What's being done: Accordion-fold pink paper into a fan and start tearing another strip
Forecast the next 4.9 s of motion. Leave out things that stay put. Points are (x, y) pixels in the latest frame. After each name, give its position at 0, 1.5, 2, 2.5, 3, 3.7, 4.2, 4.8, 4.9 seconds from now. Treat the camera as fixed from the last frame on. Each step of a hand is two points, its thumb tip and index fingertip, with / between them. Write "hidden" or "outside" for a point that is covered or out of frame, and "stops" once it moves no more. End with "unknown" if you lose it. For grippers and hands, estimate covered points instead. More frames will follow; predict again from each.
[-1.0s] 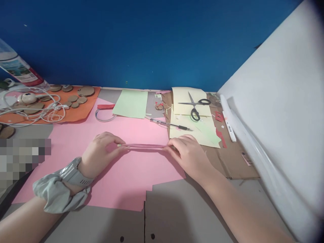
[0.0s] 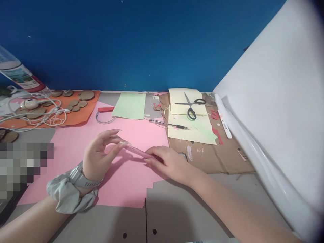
pleated pink paper fan with pale green edges: (139, 152) (157, 148) (152, 141) (155, 140) (154, 149) (153, 152) (153, 150) (152, 134) (158, 129)
left hand: (123, 146)/(119, 130) (162, 135)/(160, 149) (152, 128)/(153, 137) (153, 131)/(153, 140) (161, 137)/(158, 145) (161, 137)/(156, 144) (158, 132)/(155, 138) (152, 127)/(159, 132) (156, 134)/(159, 132)
right hand: (149, 159)/(146, 161) (167, 140)/(164, 138) (166, 143)/(158, 134) (161, 145)/(159, 137) (166, 142)/(163, 142) (165, 143)/(164, 146) (161, 147)/(157, 138) (168, 142)/(163, 140) (167, 140)/(164, 145)

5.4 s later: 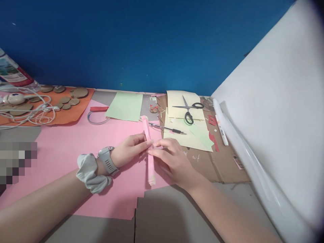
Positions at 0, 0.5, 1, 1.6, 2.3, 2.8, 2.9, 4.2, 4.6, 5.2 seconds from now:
pleated pink paper fan with pale green edges: (150, 148) (149, 155) (147, 157) (137, 173) (137, 194) (148, 160) (147, 163) (154, 150) (155, 152) (157, 157)
left hand: (154, 140)/(150, 147) (154, 138)/(152, 138) (151, 134)/(148, 140) (150, 135)/(148, 138) (153, 136)/(148, 139) (154, 137)/(150, 140) (154, 137)/(150, 140) (155, 142)/(154, 153) (155, 143)/(155, 154) (155, 144)/(157, 156)
right hand: (156, 156)/(149, 152) (152, 163)/(148, 158) (148, 165)/(147, 167) (138, 183)/(135, 167) (136, 200)/(128, 188) (139, 200)/(147, 195) (140, 201)/(145, 197) (155, 152)/(157, 157) (156, 151)/(159, 157) (155, 153)/(161, 159)

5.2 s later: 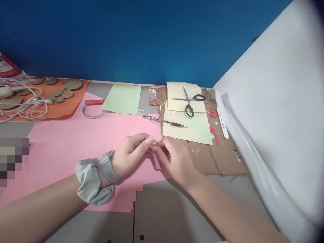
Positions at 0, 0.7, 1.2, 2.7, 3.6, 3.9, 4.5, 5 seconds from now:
pleated pink paper fan with pale green edges: (155, 152) (159, 153) (158, 155) (150, 142) (144, 133) (146, 135) (153, 135) (150, 138)
left hand: (154, 139)/(156, 151) (159, 154)/(158, 151) (163, 158)/(159, 152) (147, 133)/(147, 134) (146, 129)/(160, 130) (148, 131)/(159, 137) (145, 128)/(153, 121) (155, 147)/(158, 127)
right hand: (154, 148)/(160, 154) (160, 150)/(162, 148) (160, 151)/(156, 147) (154, 157)/(156, 149) (152, 153)/(149, 138) (149, 154)/(149, 136) (154, 145)/(169, 142) (158, 142)/(167, 140)

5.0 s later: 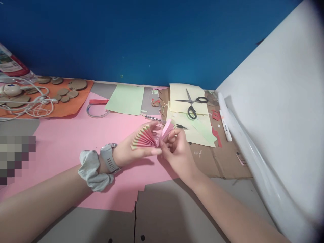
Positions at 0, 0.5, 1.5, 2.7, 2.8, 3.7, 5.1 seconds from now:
right hand: (160, 142)/(170, 140) (162, 145)/(171, 142) (162, 145)/(168, 135) (161, 148)/(158, 142) (160, 149)/(157, 143) (160, 148)/(162, 142) (159, 146)/(161, 152)

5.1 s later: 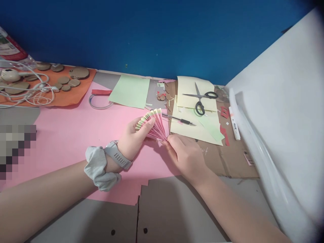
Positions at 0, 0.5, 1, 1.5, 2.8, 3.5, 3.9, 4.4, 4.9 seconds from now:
pleated pink paper fan with pale green edges: (155, 126) (156, 128) (172, 127) (172, 134) (170, 136) (164, 136) (161, 134) (152, 136) (152, 145)
left hand: (155, 119)/(156, 126) (155, 119)/(158, 126) (153, 117)/(156, 124) (154, 117)/(156, 126) (175, 153)/(177, 141) (174, 146)/(171, 129) (172, 142)/(167, 127) (171, 134)/(162, 135) (177, 154)/(150, 139)
right hand: (165, 141)/(166, 148) (165, 144)/(167, 150) (166, 140)/(164, 141) (166, 142)/(167, 146) (158, 150)/(153, 139) (156, 146)/(151, 137) (154, 144)/(149, 135) (152, 149)/(148, 149) (154, 152)/(144, 149)

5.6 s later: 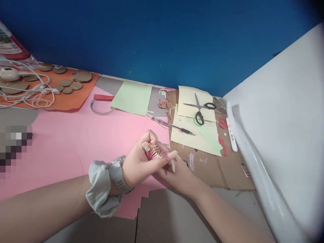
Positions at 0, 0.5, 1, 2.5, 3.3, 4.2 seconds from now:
pleated pink paper fan with pale green edges: (153, 151) (151, 145) (152, 146) (153, 142) (146, 148) (151, 143)
left hand: (175, 152)/(153, 148) (172, 143)/(154, 141) (169, 139)/(168, 153) (172, 139)/(168, 150) (159, 125)/(160, 138) (154, 118)/(155, 129)
right hand: (153, 162)/(142, 151) (151, 161)/(142, 145) (150, 161)/(144, 153) (150, 160)/(147, 156) (147, 162)/(149, 162) (156, 149)/(155, 163)

